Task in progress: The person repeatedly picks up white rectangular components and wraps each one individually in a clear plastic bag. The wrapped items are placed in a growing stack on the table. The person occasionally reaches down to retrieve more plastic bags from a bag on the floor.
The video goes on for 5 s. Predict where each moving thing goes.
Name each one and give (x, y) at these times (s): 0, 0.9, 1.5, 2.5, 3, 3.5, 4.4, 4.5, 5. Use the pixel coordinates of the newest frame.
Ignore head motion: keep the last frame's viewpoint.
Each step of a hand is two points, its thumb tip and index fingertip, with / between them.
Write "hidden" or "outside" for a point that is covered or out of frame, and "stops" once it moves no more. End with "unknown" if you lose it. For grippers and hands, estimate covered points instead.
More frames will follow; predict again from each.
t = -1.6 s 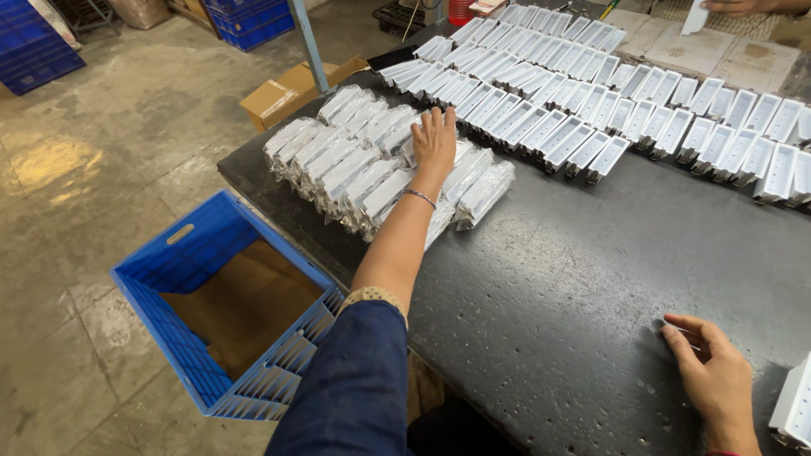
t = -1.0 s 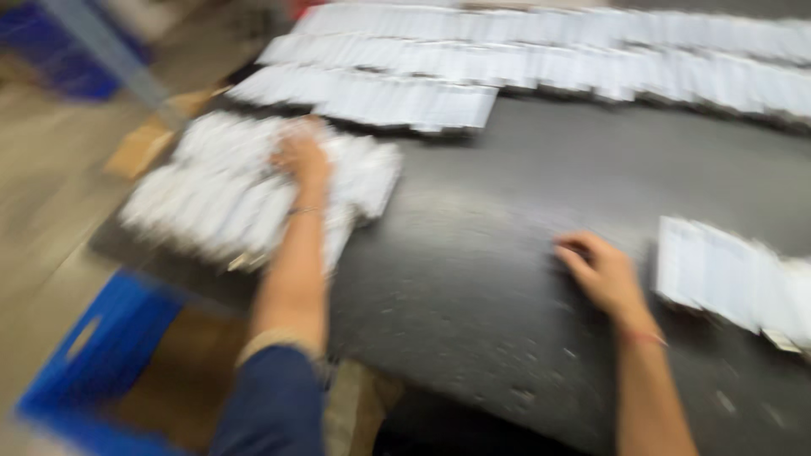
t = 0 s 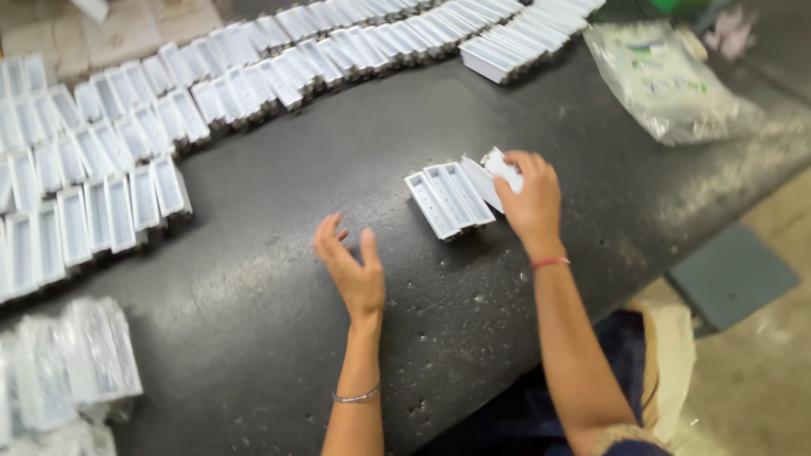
clear plastic bag: hidden hidden hidden hidden hidden hidden (731, 295) (784, 261) (394, 144)
left hand: (366, 234)/(336, 216) (378, 228)/(364, 217) (358, 235)/(342, 221) unknown
right hand: (499, 176)/(505, 159) (520, 174)/(527, 168) (692, 203)/(684, 208) (595, 367)/(618, 348) (588, 340)/(585, 339) (610, 362)/(610, 362) (729, 319)/(740, 301) (777, 286)/(808, 265) (414, 195)/(423, 112)

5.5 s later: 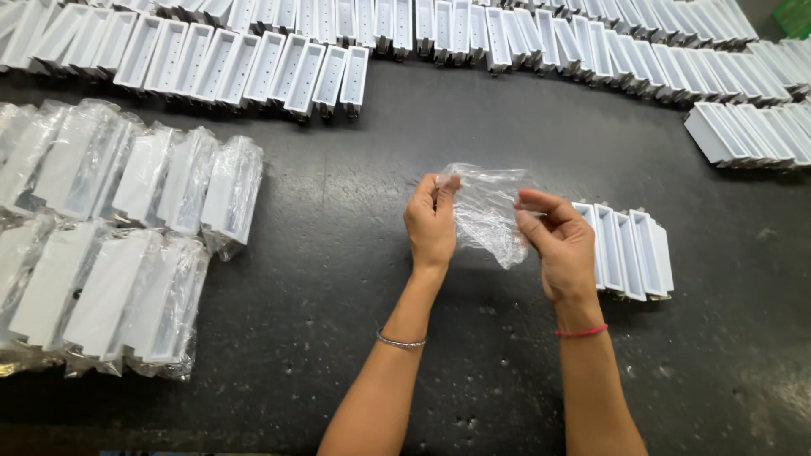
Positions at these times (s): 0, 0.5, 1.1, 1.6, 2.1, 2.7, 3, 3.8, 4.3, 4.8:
clear plastic bag: (487, 212) (499, 231) (505, 202) (491, 198) (499, 201) (564, 235) (528, 235) (443, 225) stops
left hand: (455, 177)/(457, 188) (448, 180)/(466, 188) (500, 229)/(468, 163) (454, 194)/(450, 192) (520, 239)/(522, 224) (530, 323)/(527, 314) (468, 198)/(460, 213) (403, 200)/(377, 201) (455, 211)/(444, 193) (487, 229)/(452, 189)
right hand: (521, 217)/(524, 195) (530, 210)/(533, 212) (523, 216)/(530, 212) (543, 205)/(548, 203) (498, 230)/(498, 218) (507, 225)/(561, 189) (471, 249)/(540, 172) (459, 274)/(469, 222) (476, 283)/(474, 258) (519, 257)/(516, 251)

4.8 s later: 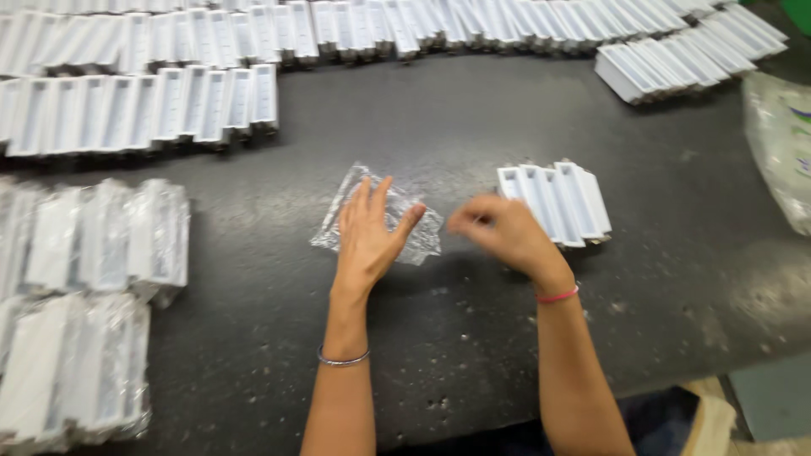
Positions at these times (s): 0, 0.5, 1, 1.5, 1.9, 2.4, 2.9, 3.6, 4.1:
clear plastic bag: (378, 218) (374, 212) (373, 205) (391, 190) (385, 202) (380, 203) (392, 208) (410, 260) (392, 216)
white rectangular component: (512, 190) (496, 201) (449, 230) (398, 177) (383, 196) (373, 203) (350, 206) (398, 278) (391, 247)
left hand: (421, 208)/(384, 179) (422, 219)/(401, 176) (440, 217)/(433, 192) (459, 205)/(457, 191) (451, 212)/(447, 184) (444, 205)/(442, 176) (409, 210)/(393, 168) (416, 235)/(408, 227) (375, 184)/(359, 174)
right hand: (455, 228)/(454, 223) (508, 199)/(515, 198) (458, 214)/(447, 213) (457, 213)/(454, 210) (443, 217)/(433, 218) (425, 242)/(416, 219) (416, 244)/(408, 217) (434, 225)/(432, 199) (421, 222)/(411, 208)

